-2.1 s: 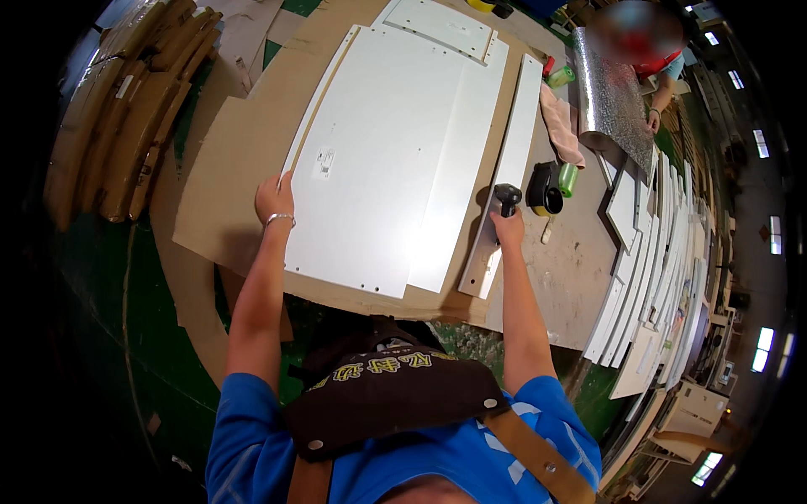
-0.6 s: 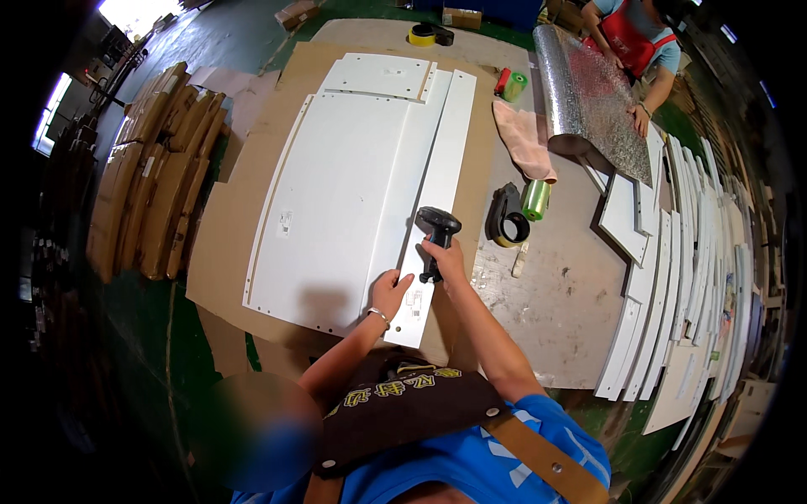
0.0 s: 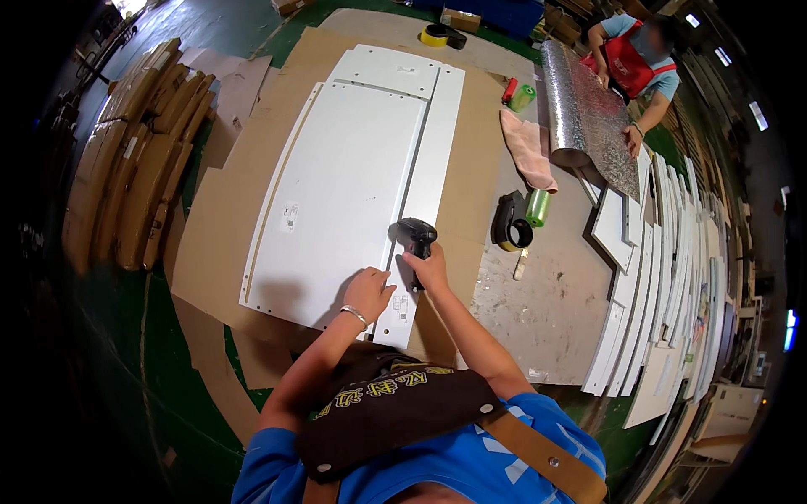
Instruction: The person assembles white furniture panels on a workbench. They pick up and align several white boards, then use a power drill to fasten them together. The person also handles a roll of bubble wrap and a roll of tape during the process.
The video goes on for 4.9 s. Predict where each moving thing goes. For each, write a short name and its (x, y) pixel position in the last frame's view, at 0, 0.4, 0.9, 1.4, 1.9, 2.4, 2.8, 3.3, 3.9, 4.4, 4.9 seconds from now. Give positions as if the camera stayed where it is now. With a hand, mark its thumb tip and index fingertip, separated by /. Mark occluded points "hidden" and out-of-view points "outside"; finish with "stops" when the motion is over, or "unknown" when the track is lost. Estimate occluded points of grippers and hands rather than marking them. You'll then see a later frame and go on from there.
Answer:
black handheld barcode scanner: (417, 244) (425, 248) (414, 231) (403, 245) (453, 276) (518, 295) stops
long narrow white board: (429, 189) (429, 189) (431, 182) (414, 206) (428, 210) stops
long narrow white board: (608, 334) (608, 334) (608, 334) (608, 334) (608, 334) (608, 334) (608, 334) (604, 344) (585, 363) (629, 362) (601, 338)
long narrow white board: (628, 309) (628, 309) (628, 309) (628, 309) (628, 309) (628, 309) (628, 309) (615, 340) (606, 355) (623, 390) (652, 368)
left hand: (390, 286)/(385, 279) (279, 290)/(259, 272) (270, 266)/(251, 252) (272, 257)/(252, 245) (272, 264)/(252, 248) (448, 316)/(448, 294) (543, 377)/(551, 364) (538, 393)/(540, 386) (557, 400)/(554, 400) (597, 390)/(597, 406) (547, 398)/(538, 396)
right hand: (408, 254)/(416, 248) (410, 258)/(419, 258) (406, 248)/(421, 233) (401, 258)/(412, 242) (441, 286)/(456, 275) (548, 320)/(570, 308) (580, 362)/(602, 357) (561, 387)/(587, 380) (567, 410)/(564, 406) (583, 436)/(582, 433) (591, 425)/(593, 421)

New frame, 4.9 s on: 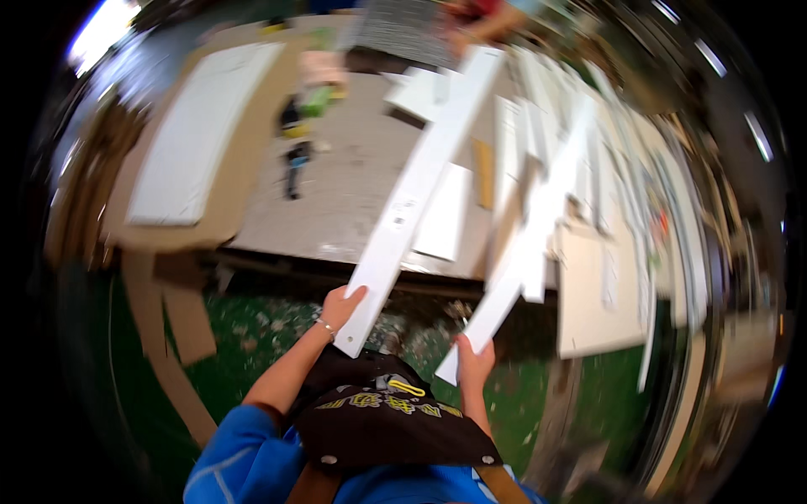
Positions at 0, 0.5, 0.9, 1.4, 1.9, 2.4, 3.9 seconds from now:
long narrow white board: (414, 195) (211, 137) (197, 133) (203, 129) (208, 115) (205, 120) (219, 130)
long narrow white board: (536, 233) (289, 135) (224, 135) (227, 125) (205, 130) (196, 133) (200, 126)
left hand: (367, 289)/(365, 294) (195, 217)/(196, 228) (183, 190)/(183, 204) (192, 196)/(183, 178) (193, 174)/(198, 169) (191, 170)/(194, 166) (206, 177)/(199, 157)
right hand: (462, 338)/(468, 334) (285, 236)/(297, 233) (215, 205)/(225, 204) (213, 189)/(226, 163) (184, 198)/(184, 174) (176, 200)/(184, 172) (198, 232)/(203, 192)

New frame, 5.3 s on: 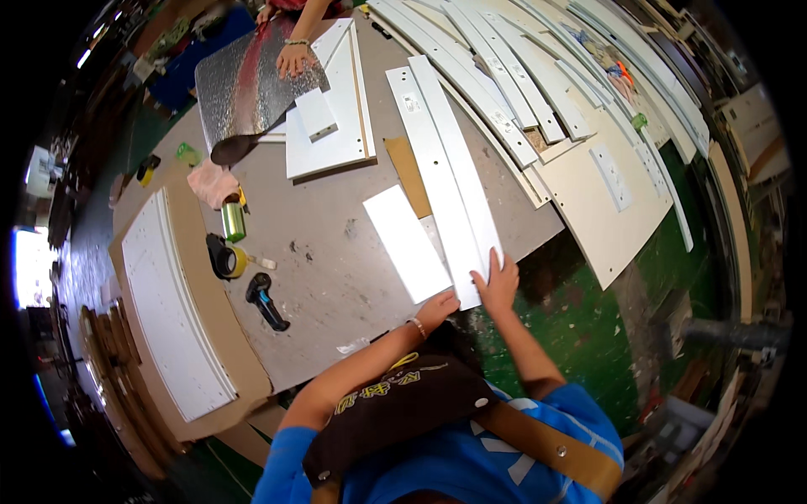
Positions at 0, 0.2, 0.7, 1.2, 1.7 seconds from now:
long narrow white board with holes: (434, 183) (433, 188) (434, 207) (374, 222) (176, 320)
long narrow white board with holes: (462, 166) (461, 180) (481, 207) (443, 214) (236, 260)
left hand: (453, 302)/(449, 293) (459, 303)/(445, 298) (438, 299)/(460, 303) (398, 307)/(398, 298) (243, 378)/(244, 369)
right hand: (474, 274)/(496, 250) (473, 295)/(489, 274) (523, 298)/(489, 292) (456, 317)/(453, 298) (307, 337)/(308, 315)

